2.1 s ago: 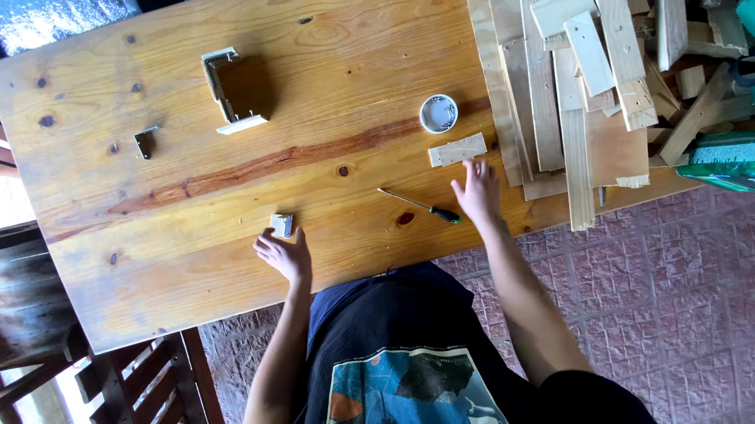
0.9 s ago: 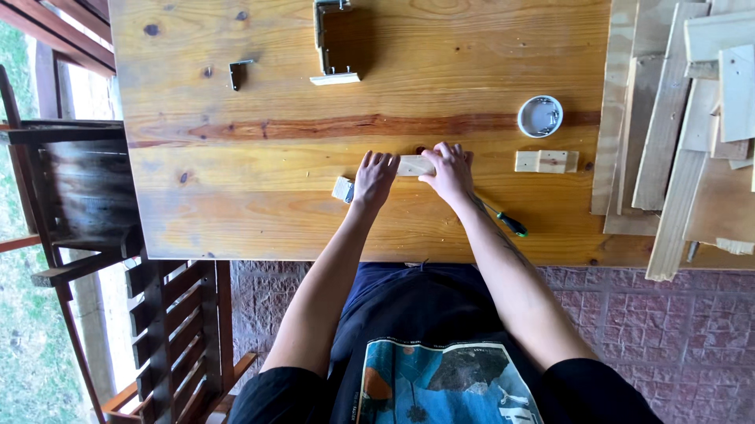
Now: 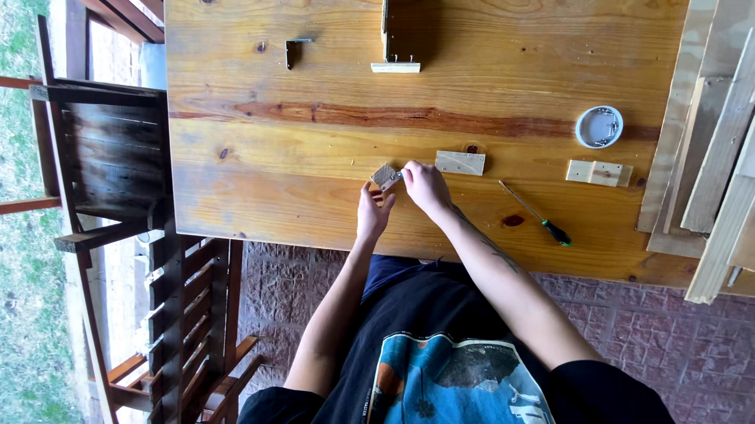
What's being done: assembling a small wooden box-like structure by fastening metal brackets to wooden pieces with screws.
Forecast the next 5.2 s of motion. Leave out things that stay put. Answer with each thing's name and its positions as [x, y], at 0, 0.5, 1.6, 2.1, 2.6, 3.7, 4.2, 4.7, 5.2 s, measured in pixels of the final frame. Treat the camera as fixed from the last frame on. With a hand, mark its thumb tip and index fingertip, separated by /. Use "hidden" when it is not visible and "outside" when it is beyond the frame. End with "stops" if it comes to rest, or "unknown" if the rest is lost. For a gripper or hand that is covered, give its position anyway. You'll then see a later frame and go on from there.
small wooden block with metal bracket: [386, 178] [420, 164] [436, 160] stops
left hand: [395, 193]/[369, 181] [418, 172]/[412, 161] [441, 168]/[437, 158] [440, 169]/[438, 161] [442, 170]/[437, 159] [456, 197]/[458, 170] [451, 195]/[456, 168] [448, 184]/[457, 167] [451, 184]/[459, 165]
right hand: [406, 170]/[407, 175] [443, 176]/[444, 163] [465, 168]/[465, 165] [463, 168]/[464, 166] [464, 169]/[464, 166] [463, 171]/[462, 170] [465, 169]/[464, 169] [628, 131]/[624, 126] [614, 131]/[613, 132]

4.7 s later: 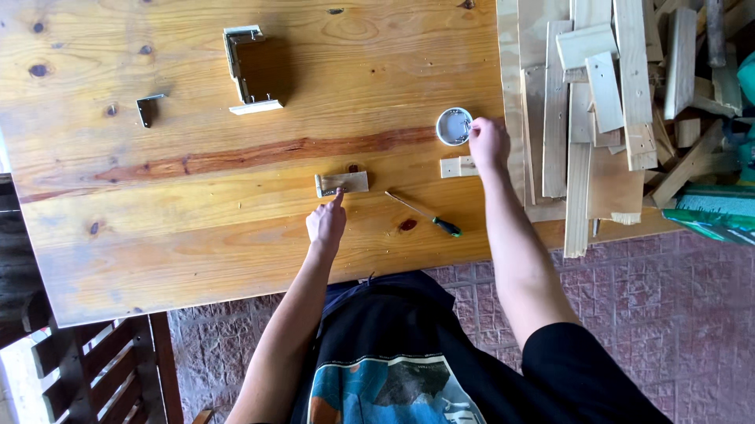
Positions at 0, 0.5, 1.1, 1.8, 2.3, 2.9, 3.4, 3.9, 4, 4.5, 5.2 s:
screwdriver with black and green handle: [427, 216] [427, 216] [427, 216] [427, 216] [427, 216] [427, 216] [427, 216] [427, 216] [427, 216] [415, 210] [376, 202]
left hand: [336, 208]/[342, 190] [337, 208]/[342, 188] [339, 209]/[346, 188] [339, 208]/[346, 192] [338, 208]/[346, 190] [340, 205]/[346, 187] [346, 192]/[344, 194] [347, 189]/[345, 201] [345, 188]/[346, 199] [343, 187]/[345, 205] [344, 188]/[344, 195]
right hand: [473, 129]/[469, 125] [468, 129]/[468, 130] [471, 123]/[470, 127] [351, 190]/[347, 186] [345, 187]/[344, 186] [345, 186]/[346, 187] [348, 186]/[349, 189] [346, 182]/[350, 189] [356, 187]/[361, 178] [420, 219]/[429, 210] [385, 209]/[388, 200]

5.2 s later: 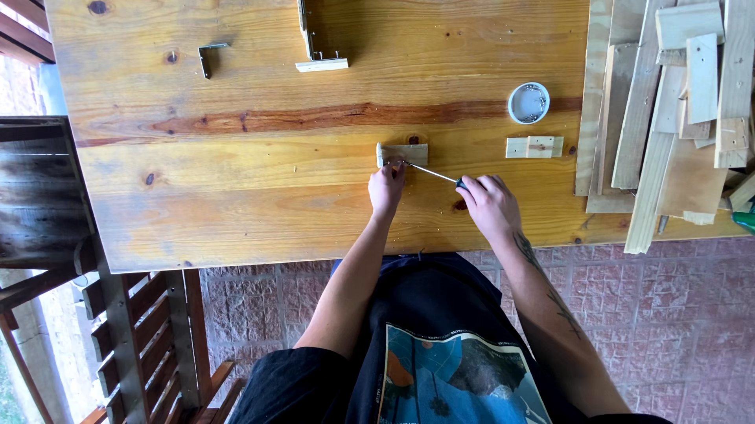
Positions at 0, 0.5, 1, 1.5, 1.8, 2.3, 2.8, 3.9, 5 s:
screwdriver with black and green handle: [448, 179] [438, 169] [416, 162] stops
right hand: [458, 187]/[462, 178] [450, 178]/[451, 171] [436, 170]/[433, 170] [431, 165]/[435, 170] [426, 168]/[422, 159] [419, 165]/[430, 156] [423, 167]/[427, 154] [422, 168]/[432, 158] [424, 168]/[428, 161]

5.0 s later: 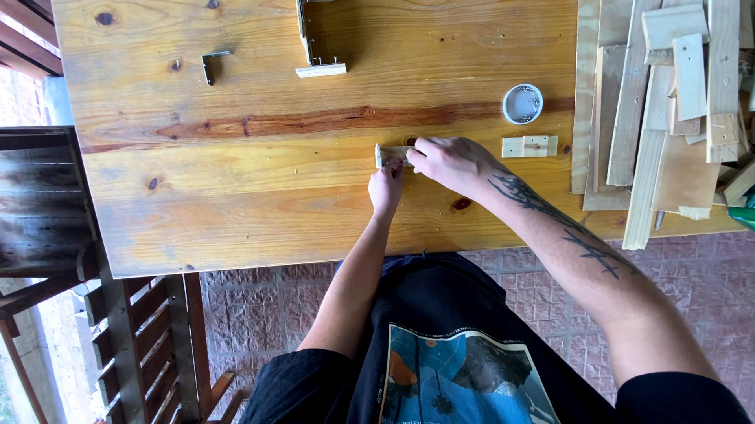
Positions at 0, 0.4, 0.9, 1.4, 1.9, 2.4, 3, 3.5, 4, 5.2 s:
flat rectangular wooden piece: [396, 153] [405, 160] [403, 178] [407, 176] [399, 176] [392, 178] stops
screwdriver with black and green handle: [407, 164] [455, 161] [472, 179] stops
small metal screw: hidden hidden hidden hidden hidden [401, 174] [382, 170] stops
left hand: [403, 162]/[399, 176] [400, 167]/[399, 166] [386, 184]/[389, 178] [387, 193]/[386, 176] [396, 194]/[377, 173] [397, 195]/[382, 171] [394, 197]/[384, 175] [395, 196]/[386, 175] [387, 185]/[385, 176] [383, 172]/[381, 167]
right hand: [419, 168]/[422, 160] [469, 163]/[478, 154] [482, 199]/[493, 193] [541, 108]/[539, 111] [538, 100]/[539, 99] [403, 171]/[401, 168] [384, 171]/[382, 168] [383, 169]/[385, 168] [381, 168]/[384, 168] [474, 198]/[485, 191]

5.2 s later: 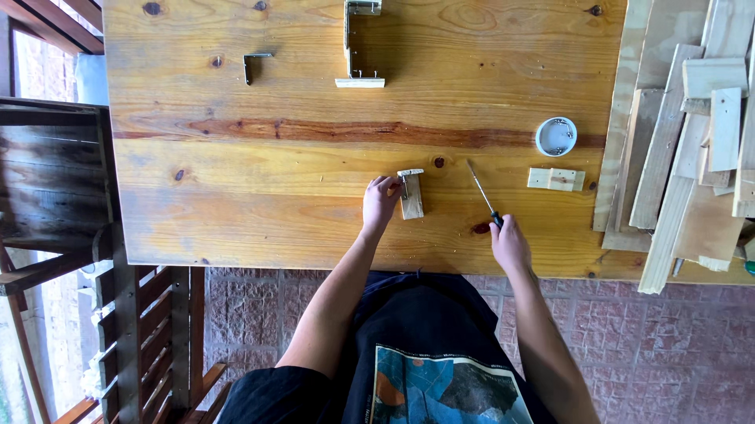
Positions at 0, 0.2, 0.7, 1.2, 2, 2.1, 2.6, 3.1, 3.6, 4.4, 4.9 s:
screwdriver with black and green handle: [488, 205] [475, 209] [444, 203] [442, 199] [413, 188] [410, 187] hidden hidden hidden hidden hidden
right hand: [491, 223]/[502, 218] [484, 220]/[489, 213] [453, 210]/[454, 201] [451, 208]/[454, 199] [427, 195]/[431, 199] [421, 194]/[428, 198] [419, 187]/[424, 189] [420, 189]/[421, 191] [423, 188]/[427, 194] [418, 193]/[422, 191] [405, 194]/[418, 194]

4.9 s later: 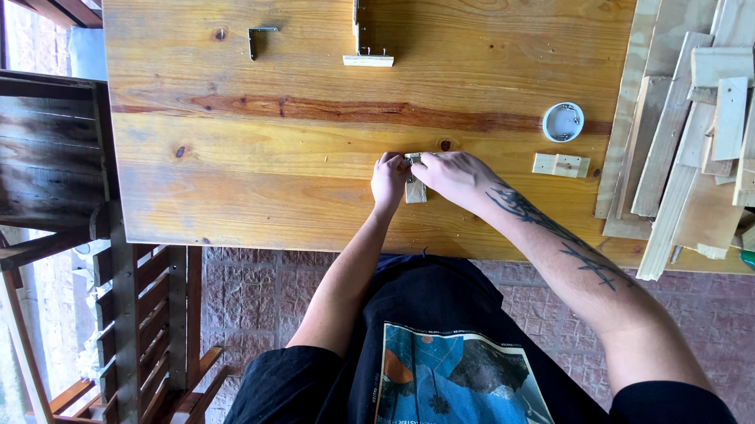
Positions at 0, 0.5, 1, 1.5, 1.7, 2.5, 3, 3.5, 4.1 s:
right hand: [416, 173]/[428, 174] [423, 173]/[429, 169] [432, 171]/[433, 168] [427, 170]/[425, 165] [421, 176]/[423, 169] [428, 175]/[434, 174] [432, 172]/[436, 173] [435, 171]/[438, 169] [434, 177]/[437, 171]

